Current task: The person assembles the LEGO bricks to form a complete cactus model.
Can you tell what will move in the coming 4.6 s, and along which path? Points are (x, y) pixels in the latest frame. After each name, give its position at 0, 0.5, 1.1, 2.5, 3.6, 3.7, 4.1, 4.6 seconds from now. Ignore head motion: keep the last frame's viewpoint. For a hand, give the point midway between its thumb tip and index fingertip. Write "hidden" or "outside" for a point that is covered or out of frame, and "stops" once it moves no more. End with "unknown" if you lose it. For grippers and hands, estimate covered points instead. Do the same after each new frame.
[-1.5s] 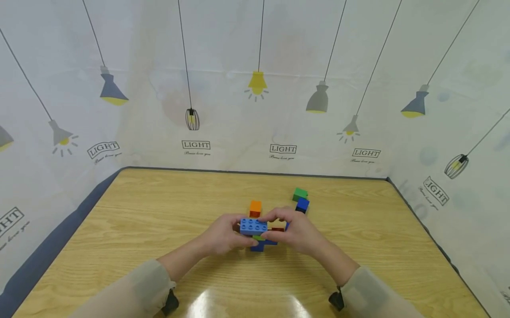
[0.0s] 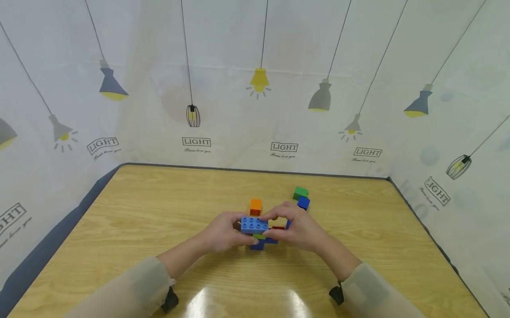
dark blue square brick: (288, 224) (288, 224) hidden hidden (291, 230) (291, 230) (291, 230) (296, 232)
left hand: (258, 232) (258, 232) (258, 232) (261, 222) stops
right hand: (262, 225) (263, 224) (262, 226) (274, 230) (294, 225) (298, 222) (297, 216) (293, 229)

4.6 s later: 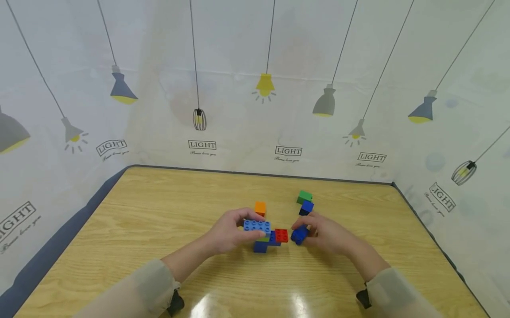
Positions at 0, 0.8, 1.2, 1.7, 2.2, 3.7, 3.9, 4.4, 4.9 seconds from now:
dark blue square brick: (300, 235) (290, 211) (272, 218) (268, 221) stops
right hand: (296, 232) (291, 207) (273, 213) (269, 219) (267, 220) (266, 221) (266, 222) (280, 209) (307, 204)

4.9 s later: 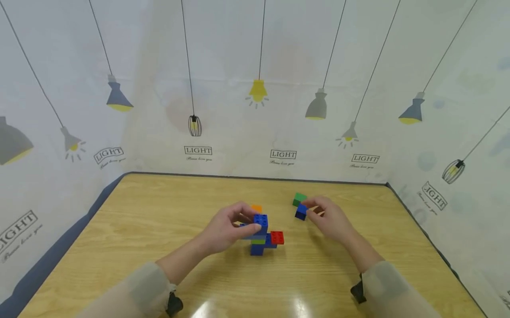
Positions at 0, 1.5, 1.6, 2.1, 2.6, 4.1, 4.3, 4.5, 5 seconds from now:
dark blue square brick: (301, 212) (304, 223) (304, 223) (298, 212) (282, 206) (261, 214) stops
right hand: (302, 206) (302, 218) (301, 219) (296, 209) (281, 203) (262, 213) stops

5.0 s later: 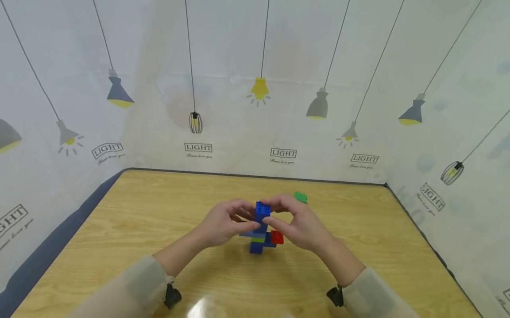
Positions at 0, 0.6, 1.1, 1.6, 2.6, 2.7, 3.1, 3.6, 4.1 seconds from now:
LEGO cactus assembly: (258, 239) (259, 240) (258, 239) (262, 238) (275, 237) stops
long light blue brick: (254, 235) (254, 235) (254, 235) (254, 230) (268, 229) stops
dark blue square brick: (262, 227) (262, 227) (262, 228) (264, 228) (279, 226) stops
dark blue square brick: (263, 211) (263, 211) (262, 213) (267, 212) (282, 211) stops
left hand: (260, 217) (260, 218) (259, 217) (255, 216) (253, 204) (256, 203) (258, 207) (249, 211) (248, 207)
right hand: (263, 210) (263, 211) (272, 217) (273, 237) (287, 235) (287, 235) (286, 235) (286, 235) (284, 229)

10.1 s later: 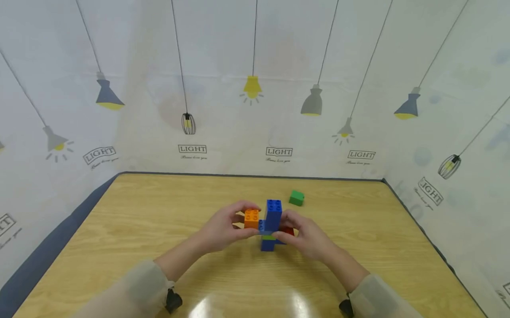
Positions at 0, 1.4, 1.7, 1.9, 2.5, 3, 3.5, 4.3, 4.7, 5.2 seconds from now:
green square brick: (296, 198) (296, 198) (296, 198) (296, 198) (296, 200) (299, 208) (303, 221) (307, 220) (295, 225) (293, 228)
right hand: (272, 224) (301, 203) (303, 194) (300, 193) (294, 196) (297, 205) (300, 218) (303, 215) (291, 221) (287, 222)

